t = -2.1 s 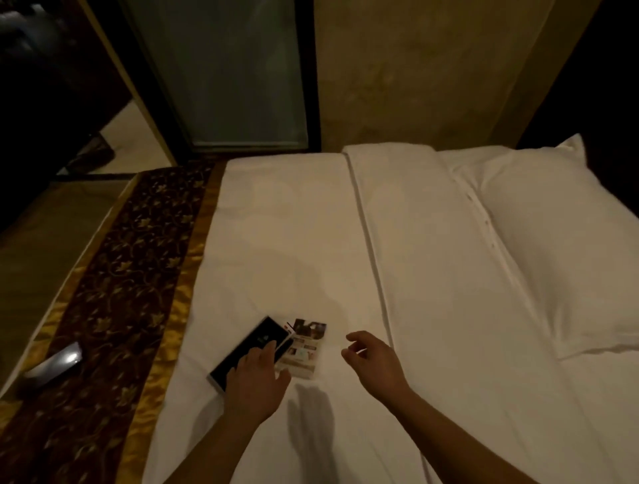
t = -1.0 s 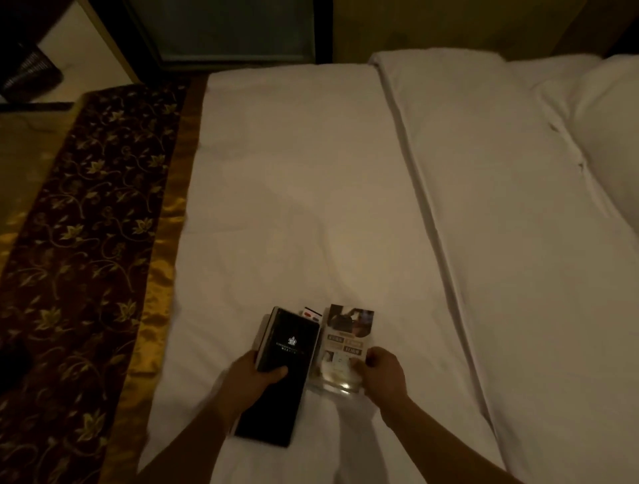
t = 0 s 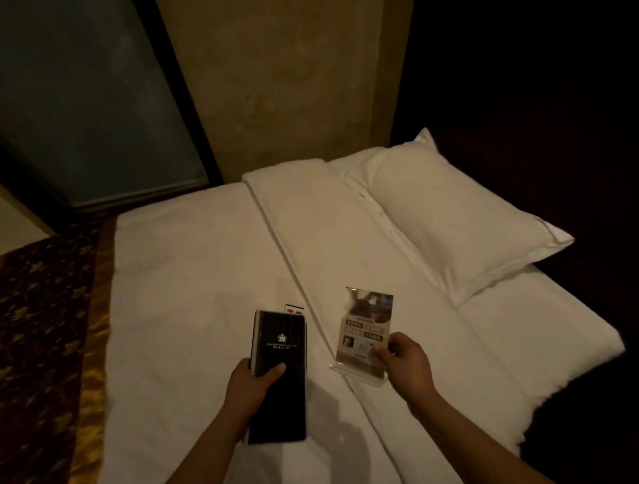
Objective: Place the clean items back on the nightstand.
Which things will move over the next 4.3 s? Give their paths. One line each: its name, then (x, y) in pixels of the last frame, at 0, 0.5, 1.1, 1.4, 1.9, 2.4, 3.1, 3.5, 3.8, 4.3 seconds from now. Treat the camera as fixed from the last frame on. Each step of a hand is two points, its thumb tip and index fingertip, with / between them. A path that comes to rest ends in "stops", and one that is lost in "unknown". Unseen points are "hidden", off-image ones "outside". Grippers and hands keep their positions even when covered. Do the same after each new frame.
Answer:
black hotel folder with crown logo: (279, 375) (365, 398) outside outside outside outside outside stops
acrylic advertisement stand: (363, 334) (485, 404) outside outside outside outside outside outside outside outside
left hand: (285, 369)/(270, 365) (373, 393)/(358, 377) (564, 481)/(534, 451) outside outside outside outside outside outside outside
right hand: (376, 347)/(378, 351) (497, 423)/(497, 428) outside outside outside outside outside outside outside outside

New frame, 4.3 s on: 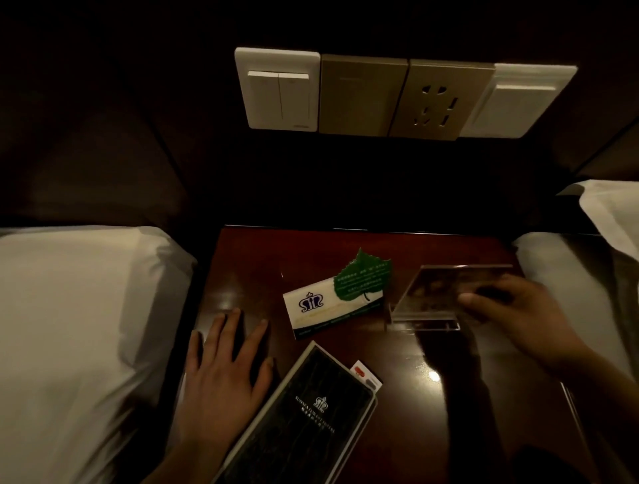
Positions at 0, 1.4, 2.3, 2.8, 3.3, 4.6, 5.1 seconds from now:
acrylic advertisement stand: (444, 295) (258, 235) (258, 235) (258, 235) (258, 235) (255, 229) (254, 229)
white card with green leaf: (337, 296) (337, 296) (351, 237) (349, 239) stops
left hand: (264, 362)/(258, 329) (266, 362)/(261, 329) (266, 361)/(262, 327) (265, 362)/(261, 328) (267, 363)/(263, 330) (230, 246)/(223, 233) (232, 247)/(225, 232)
right hand: (463, 301)/(459, 296) (296, 222)/(306, 192) (385, 230)/(382, 225) (380, 242)/(387, 212) (385, 255)/(406, 223) (383, 252)/(393, 237) (386, 248)/(399, 232)

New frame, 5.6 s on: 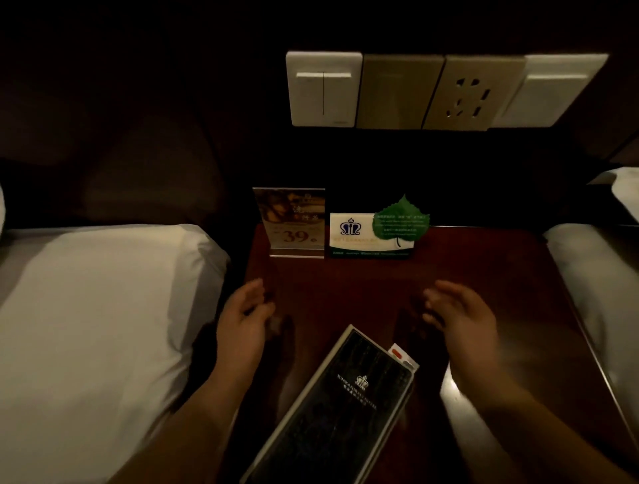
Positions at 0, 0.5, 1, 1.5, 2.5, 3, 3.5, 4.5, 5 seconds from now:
black hotel folder with crown logo: (335, 419) (340, 430) (310, 429) (310, 429) (295, 420) (291, 425) (286, 428) (283, 432) (289, 425)
left hand: (267, 308)/(265, 281) (298, 446)/(297, 416) (281, 424)/(262, 385) (292, 443)/(271, 383) (272, 431)/(252, 379) (279, 458)/(246, 379) (276, 464)/(243, 384) (267, 461)/(244, 386) (269, 443)/(246, 383)
right hand: (431, 298)/(433, 285) (355, 460)/(373, 420) (339, 432)/(349, 390) (339, 436)/(343, 398) (312, 325)/(319, 307) (317, 466)/(330, 415) (318, 472)/(318, 433) (328, 350)/(338, 324) (318, 449)/(323, 399)

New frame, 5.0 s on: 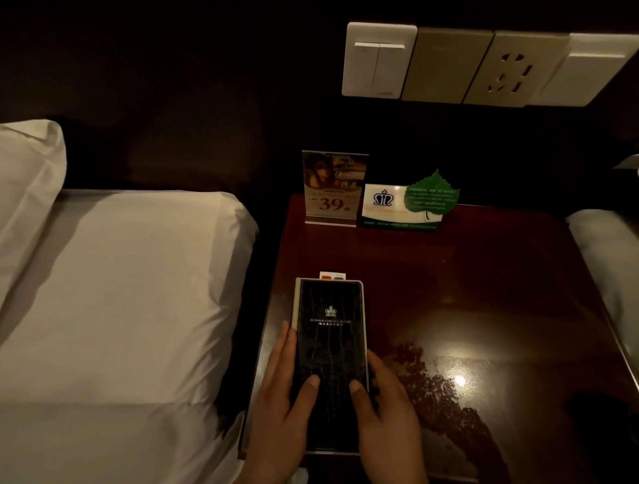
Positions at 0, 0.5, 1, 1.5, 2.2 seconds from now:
black hotel folder with crown logo: (330, 359) (329, 346) stops
left hand: (312, 374)/(291, 323) (315, 364)/(292, 310) (315, 366)/(293, 312) (314, 364)/(292, 311) (301, 350)/(278, 308)
right hand: (353, 384)/(359, 343) (350, 367)/(355, 330) (342, 265)/(344, 254) (360, 346)/(360, 324) (358, 371)/(362, 341)

